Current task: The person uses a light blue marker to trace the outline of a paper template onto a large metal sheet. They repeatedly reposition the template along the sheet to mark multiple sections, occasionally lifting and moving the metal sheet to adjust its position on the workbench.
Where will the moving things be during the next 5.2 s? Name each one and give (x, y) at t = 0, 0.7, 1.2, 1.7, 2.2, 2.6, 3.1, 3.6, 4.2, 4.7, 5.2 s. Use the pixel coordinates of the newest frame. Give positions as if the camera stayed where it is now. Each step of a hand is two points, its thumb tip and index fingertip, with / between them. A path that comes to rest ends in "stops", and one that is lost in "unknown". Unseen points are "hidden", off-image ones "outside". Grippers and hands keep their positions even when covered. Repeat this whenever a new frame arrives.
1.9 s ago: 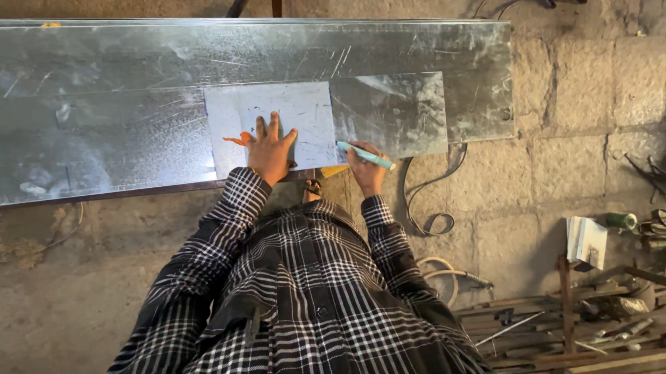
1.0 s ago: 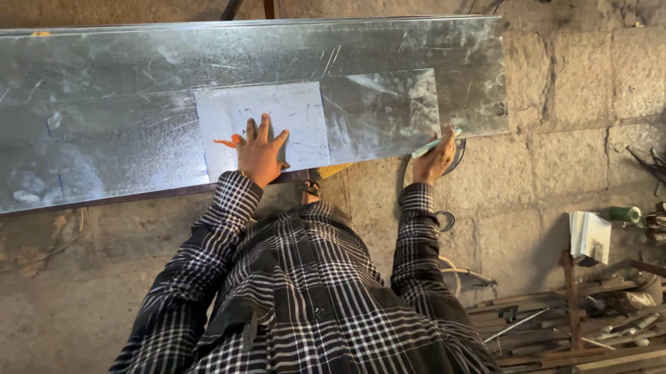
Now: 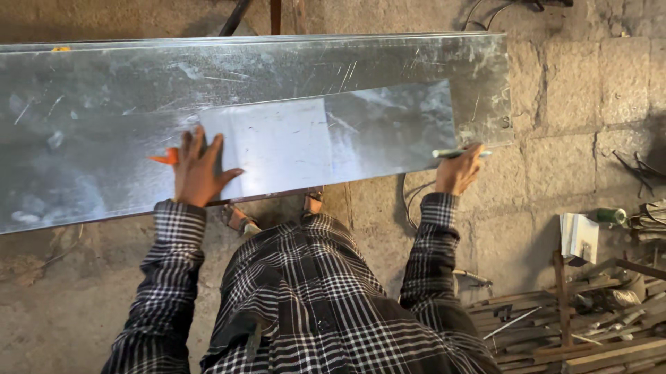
light blue marker: (461, 154) (363, 187) (376, 184) (377, 181) (378, 178) (380, 177) (406, 143) (390, 130) (402, 184) (402, 186) (413, 179)
pale rectangular template: (273, 148) (244, 160) (315, 159) (311, 153) (311, 150) (311, 150) (312, 154) (310, 154) (310, 154) (310, 154) (314, 167)
long narrow metal sheet: (161, 163) (131, 173) (127, 176) (125, 172) (130, 175) (137, 176) (173, 168) stops
left hand: (240, 173)/(221, 137) (265, 166)/(251, 138) (278, 207)/(263, 155) (266, 204)/(256, 159) (267, 201)/(255, 156) (267, 201)/(254, 155) (304, 188)/(299, 149) (321, 183)/(326, 150) (322, 185)/(326, 152) (322, 186)/(326, 152) (312, 197)/(325, 163)
right hand: (456, 150)/(466, 149) (346, 198)/(358, 171) (364, 194)/(372, 174) (367, 190)/(370, 170) (369, 188)/(370, 167) (368, 188)/(370, 168) (399, 135)/(392, 128) (373, 120)/(375, 116) (384, 175)/(384, 174) (382, 182)/(385, 181) (407, 163)/(412, 150)

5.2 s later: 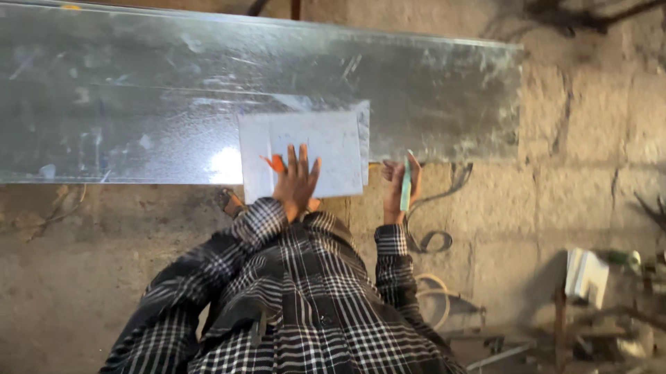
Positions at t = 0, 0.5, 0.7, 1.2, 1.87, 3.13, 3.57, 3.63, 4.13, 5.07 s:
light blue marker: (406, 184) (408, 140) (318, 141) (92, 144) outside (119, 9) (185, 121) (188, 127) (168, 135) (146, 146)
pale rectangular template: (302, 156) (109, 170) (26, 249) outside outside outside stops
long narrow metal sheet: (156, 135) (156, 135) (156, 135) (156, 135) outside outside outside outside outside (106, 40)
left hand: (300, 189)/(318, 156) (122, 202)/(131, 200) (37, 259)/(48, 249) outside outside outside unknown
right hand: (402, 166)/(409, 154) (403, 123)/(406, 108) (304, 122)/(312, 104) (59, 134)/(66, 117) outside outside/(115, 10) (152, 86)/(162, 98) (152, 88)/(163, 100) (166, 164)/(186, 172) (123, 141)/(163, 152)

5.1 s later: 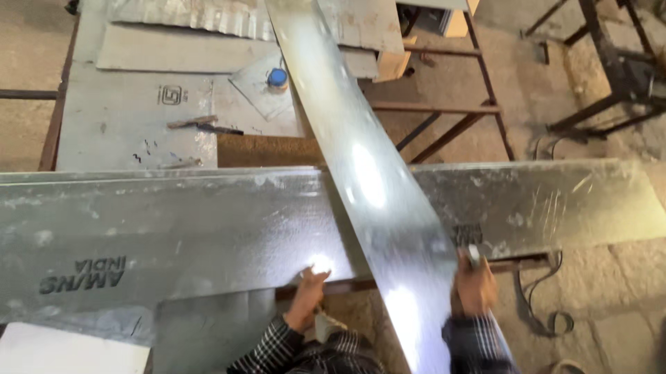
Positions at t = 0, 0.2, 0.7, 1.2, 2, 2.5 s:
light blue marker: (473, 256) (436, 217) (431, 266) outside outside outside
long narrow metal sheet: (375, 187) (367, 181) (357, 239) (389, 297) outside outside
left hand: (324, 272)/(319, 260) (359, 329)/(363, 318) (374, 318)/(364, 334) (364, 301)/(363, 307) outside outside
right hand: (463, 254)/(478, 259) (427, 214)/(438, 221) (426, 257)/(431, 250) outside outside outside

